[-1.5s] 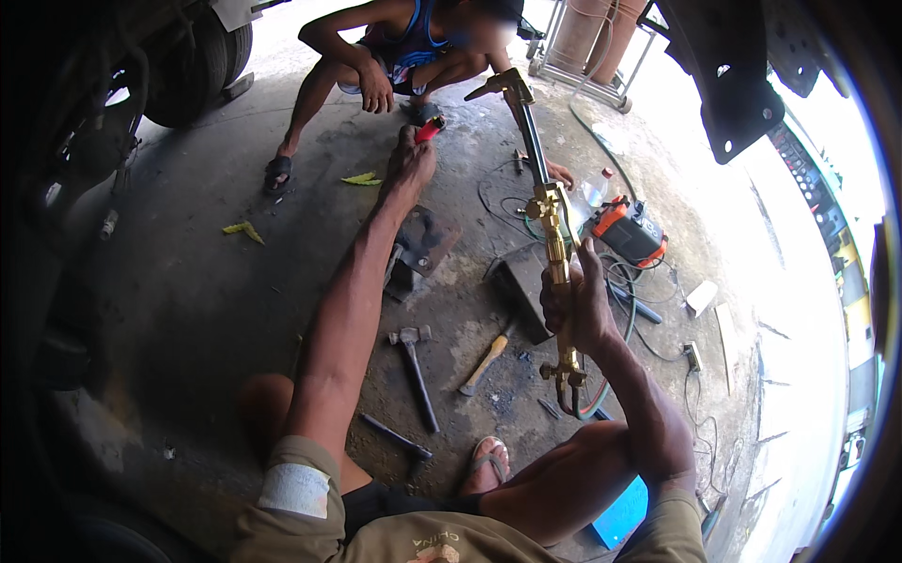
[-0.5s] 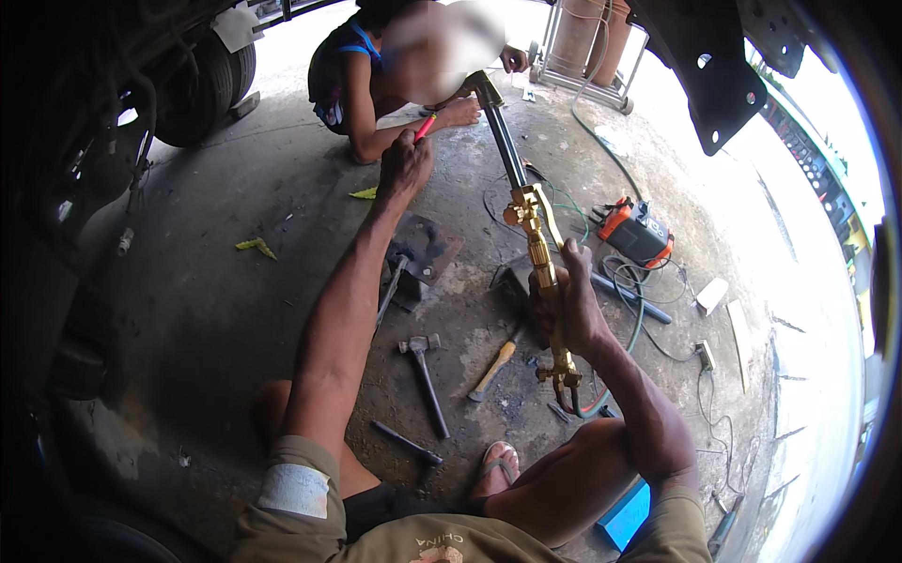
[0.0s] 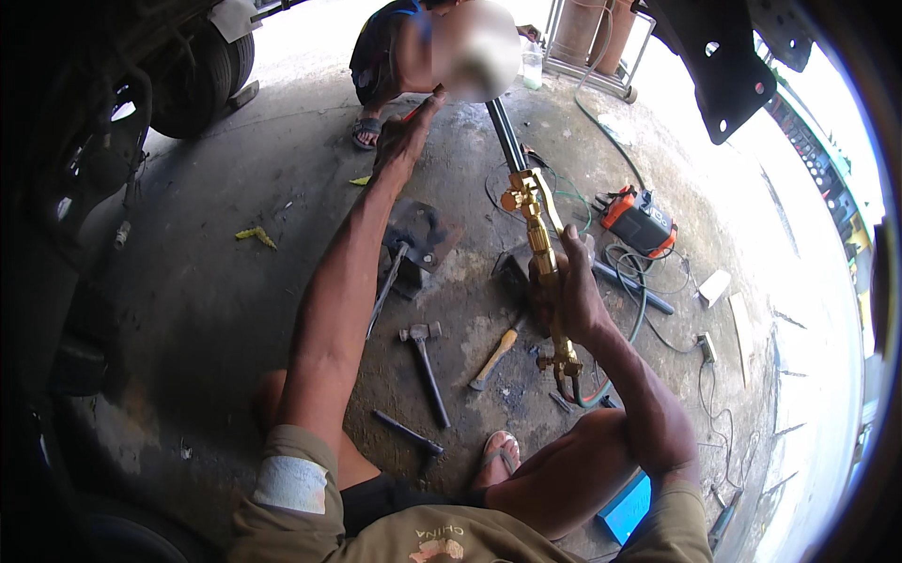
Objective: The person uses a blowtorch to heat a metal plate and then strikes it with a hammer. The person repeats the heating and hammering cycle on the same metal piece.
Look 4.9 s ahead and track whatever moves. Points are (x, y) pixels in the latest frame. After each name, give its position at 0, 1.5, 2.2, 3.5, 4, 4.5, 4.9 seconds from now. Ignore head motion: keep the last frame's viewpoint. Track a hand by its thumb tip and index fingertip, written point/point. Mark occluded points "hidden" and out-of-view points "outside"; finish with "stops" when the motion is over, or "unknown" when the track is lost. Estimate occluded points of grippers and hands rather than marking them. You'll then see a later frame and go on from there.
brass cutting torch: (527, 191) (540, 190) (545, 187) (544, 201) (540, 200) (530, 252) (530, 261)
red lighter: hidden (516, 347) (561, 389) (519, 200) (501, 191) (500, 257) (496, 267)
left hand: (441, 102)/(409, 124) (533, 330)/(526, 324) (569, 358)/(561, 334) (534, 195)/(519, 204) (519, 196)/(512, 209) (513, 242)/(517, 280) (509, 255)/(522, 283)
right hand: (571, 230)/(541, 283) (575, 216)/(533, 259) (582, 212)/(539, 253) (569, 234)/(554, 273) (568, 231)/(557, 275) (566, 266)/(564, 318) (563, 274)/(566, 327)

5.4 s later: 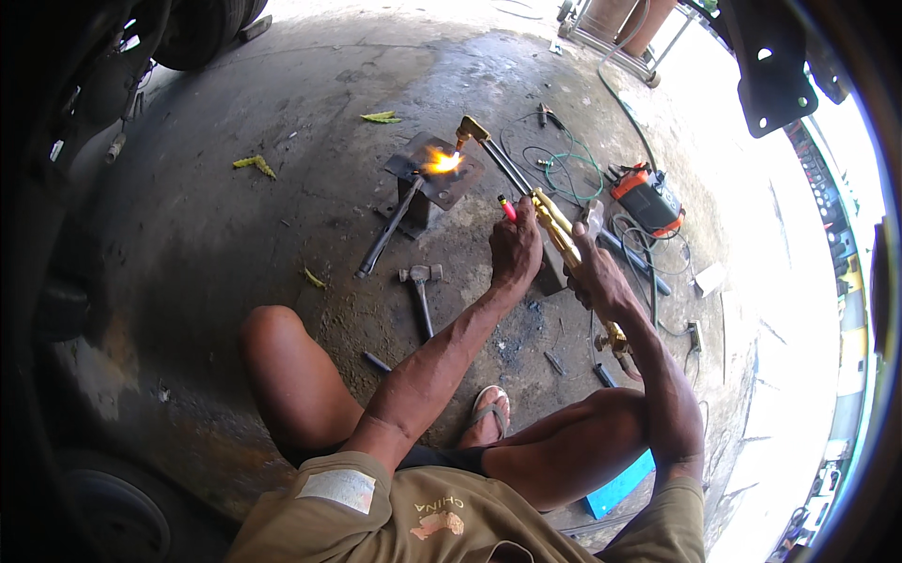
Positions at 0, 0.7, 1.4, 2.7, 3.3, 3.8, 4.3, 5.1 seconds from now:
brass cutting torch: (545, 207) (545, 202) (546, 191) (527, 205) (532, 201) (529, 200) (553, 194) (599, 154)
red lighter: (507, 210) (528, 261) (570, 330) (488, 208) (493, 204) (490, 204) (526, 242) (597, 310)
left hand: (526, 211)/(526, 220) (546, 251)/(548, 273) (592, 332)/(598, 339) (505, 193)/(520, 228) (516, 205)/(505, 199) (507, 197)/(513, 221) (543, 227)/(558, 263) (613, 309)/(620, 330)
right hand: (581, 224)/(576, 282) (587, 220)/(572, 268) (582, 208)/(567, 260) (560, 219)/(565, 271) (564, 219)/(565, 270) (562, 217)/(565, 266) (590, 212)/(579, 260) (639, 184)/(606, 233)

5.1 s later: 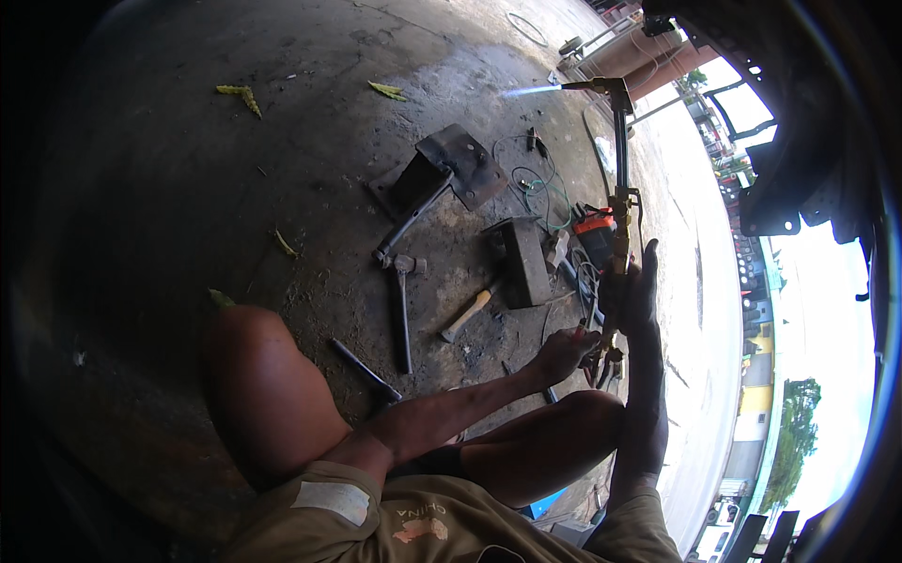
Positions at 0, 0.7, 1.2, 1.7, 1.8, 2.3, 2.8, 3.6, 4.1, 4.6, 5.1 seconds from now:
brass cutting torch: (623, 205) (585, 219) (560, 230) (556, 236) stops
red lighter: (581, 331) (572, 343) (573, 350) (573, 353) (575, 352) (576, 351) (570, 343) (575, 347) (513, 283) (506, 242) (513, 243)
left hand: (596, 333)/(598, 351) (588, 342)/(595, 353) (591, 351)/(600, 358) (592, 354)/(602, 362) (593, 354)/(602, 363) (594, 353)/(602, 364) (589, 345)/(597, 358) (592, 348)/(599, 362) (531, 270)/(544, 282) (526, 233)/(538, 255) (532, 231)/(541, 262)
right hand: (653, 241)/(614, 271) (605, 253)/(591, 260) (591, 251)/(578, 293) (589, 256)/(580, 301) (588, 256)/(580, 302) (588, 258)/(579, 302) (590, 255)/(580, 300) (587, 259)/(576, 299) stops

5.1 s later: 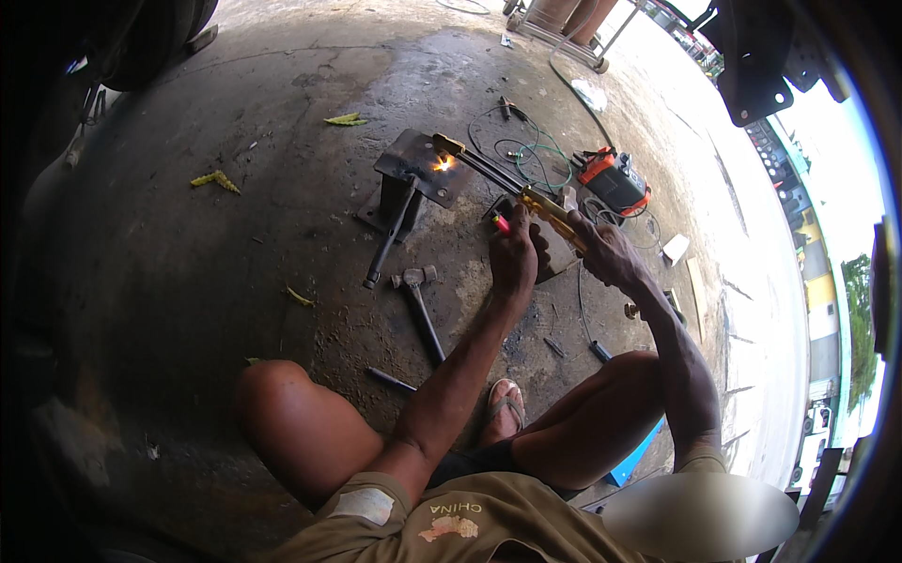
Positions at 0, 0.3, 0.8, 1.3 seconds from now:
left hand: (515, 206)/(538, 233) (517, 206)/(539, 233) (520, 207)/(539, 237) (526, 221)/(522, 215)

